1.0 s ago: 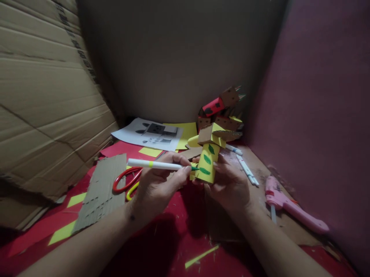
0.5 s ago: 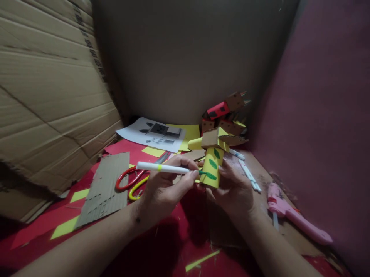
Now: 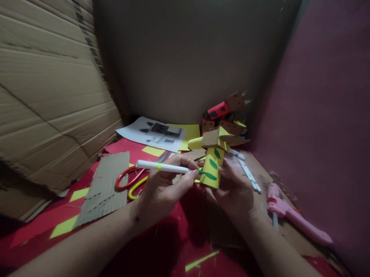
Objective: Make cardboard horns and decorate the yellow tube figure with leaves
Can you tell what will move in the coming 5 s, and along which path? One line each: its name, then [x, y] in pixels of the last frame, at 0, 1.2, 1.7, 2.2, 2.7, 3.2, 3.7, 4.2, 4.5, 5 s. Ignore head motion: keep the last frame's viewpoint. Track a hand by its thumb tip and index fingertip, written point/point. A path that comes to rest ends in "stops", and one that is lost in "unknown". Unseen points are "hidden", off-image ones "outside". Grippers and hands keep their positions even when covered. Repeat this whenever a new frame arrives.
yellow tube figure with green leaves: [214, 158] [215, 158] [214, 157] [214, 154] [216, 151] [214, 149] [203, 155] stops
white marker with green tip: [169, 168] [170, 166] [167, 166] [166, 158] [164, 151] [165, 134] [156, 140] [160, 149] [160, 153] [226, 202]
left hand: [196, 171]/[198, 174] [196, 170]/[197, 171] [195, 169]/[196, 170] [189, 160]/[189, 162] [185, 153]/[184, 158] [189, 138]/[187, 142] [178, 144]/[176, 147] [179, 150]/[182, 154] [180, 153]/[184, 156] [209, 201]/[227, 173]
right hand: [218, 168]/[212, 154] [217, 167]/[213, 154] [218, 167]/[213, 153] [220, 167]/[216, 152] [221, 164]/[217, 150] [223, 154]/[214, 148] [207, 164]/[204, 158] [208, 162]/[202, 159] [217, 162]/[218, 155] [216, 178]/[210, 169]

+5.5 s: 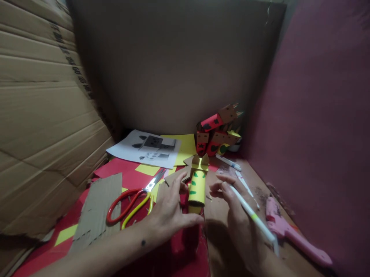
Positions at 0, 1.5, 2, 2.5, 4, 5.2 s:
yellow tube figure with green leaves: [198, 183] [193, 182] [188, 185] [187, 182] [186, 180] [190, 185]
white marker with green tip: [247, 210] [229, 218] [222, 216] [216, 215] [207, 223] [220, 225]
left hand: [202, 218]/[189, 173] [193, 172]/[200, 178] [187, 174]/[196, 184] [186, 176]/[194, 180] [186, 173]/[191, 165] [188, 181]/[191, 166]
right hand: [225, 183]/[218, 179] [215, 205]/[204, 192] unknown

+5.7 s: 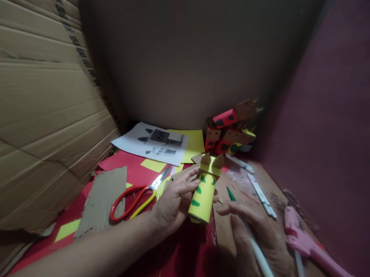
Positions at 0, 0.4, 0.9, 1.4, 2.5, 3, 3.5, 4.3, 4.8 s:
yellow tube figure with green leaves: [205, 189] [210, 200] [214, 206] [214, 207] [217, 213] [217, 214] [216, 213] [205, 193] [207, 196]
white marker with green tip: [254, 246] [276, 234] [278, 235] [287, 243] [278, 249] [278, 250] [274, 244] [271, 251] [271, 257]
left hand: [203, 181]/[207, 170] [204, 197]/[211, 168] [208, 207]/[214, 166] [208, 207]/[215, 167] [210, 209]/[212, 170] [213, 209]/[210, 171] [211, 208]/[211, 171] [202, 185]/[206, 164] [203, 188]/[208, 164]
right hand: [234, 213]/[227, 206] [246, 203]/[254, 191] [248, 201]/[256, 190] [246, 213]/[272, 201] [250, 218]/[262, 212] [251, 215]/[259, 209] [247, 209]/[261, 199] [236, 215]/[239, 212] [229, 214]/[231, 219]

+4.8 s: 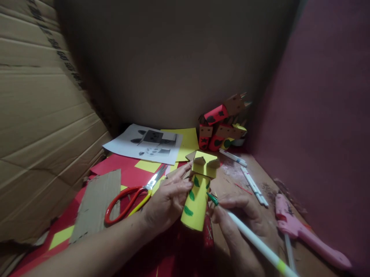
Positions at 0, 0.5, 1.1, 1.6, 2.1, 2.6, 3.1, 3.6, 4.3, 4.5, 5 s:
white marker with green tip: [254, 240] [257, 243] [260, 244] [260, 244] [259, 244] [262, 244] [264, 240] [264, 237] [265, 242] [266, 243] [266, 246]
left hand: [194, 183]/[199, 160] [194, 184]/[200, 160] [195, 184]/[204, 164] [195, 185]/[205, 164] [196, 185]/[202, 162] [196, 185]/[206, 172] [195, 185]/[207, 172] [196, 184]/[206, 172] [197, 185]/[206, 171] [197, 185]/[205, 170] [197, 184]/[205, 173]
right hand: [217, 205]/[219, 210] [217, 207]/[218, 212] [219, 210]/[220, 216] [217, 210]/[219, 216] [216, 210]/[219, 216] [218, 209]/[220, 218] [223, 203]/[223, 211] [222, 203]/[221, 206] [220, 204]/[219, 212] [221, 206]/[221, 216] [218, 209]/[220, 220]

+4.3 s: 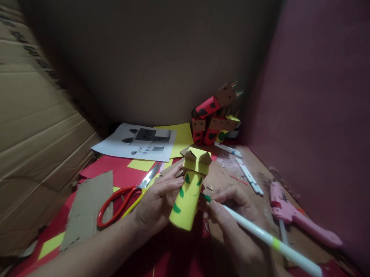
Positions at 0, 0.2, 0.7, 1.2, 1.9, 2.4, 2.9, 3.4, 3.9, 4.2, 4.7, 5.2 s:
white marker with green tip: [257, 232] [257, 234] [257, 237] [256, 239] [259, 237] [255, 239] [258, 234] [259, 233] [259, 232] [259, 235] [260, 239] [258, 240]
right hand: [212, 199]/[211, 206] [212, 200]/[212, 210] [208, 203]/[211, 214] [206, 205]/[209, 217] [209, 202]/[212, 213] [208, 204]/[209, 213] [213, 199]/[213, 206] [212, 199]/[212, 203] [213, 199]/[212, 204] [211, 198]/[213, 207] [211, 202]/[212, 213] [208, 207]/[208, 217]

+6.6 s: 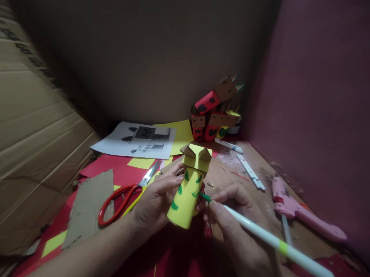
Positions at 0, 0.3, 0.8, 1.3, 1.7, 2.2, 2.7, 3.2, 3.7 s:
left hand: [187, 178]/[195, 157] [186, 178]/[199, 164] [188, 177]/[198, 162] [187, 178]/[201, 162] [186, 178]/[198, 163] [187, 178]/[199, 162] [187, 178]/[200, 163] stops

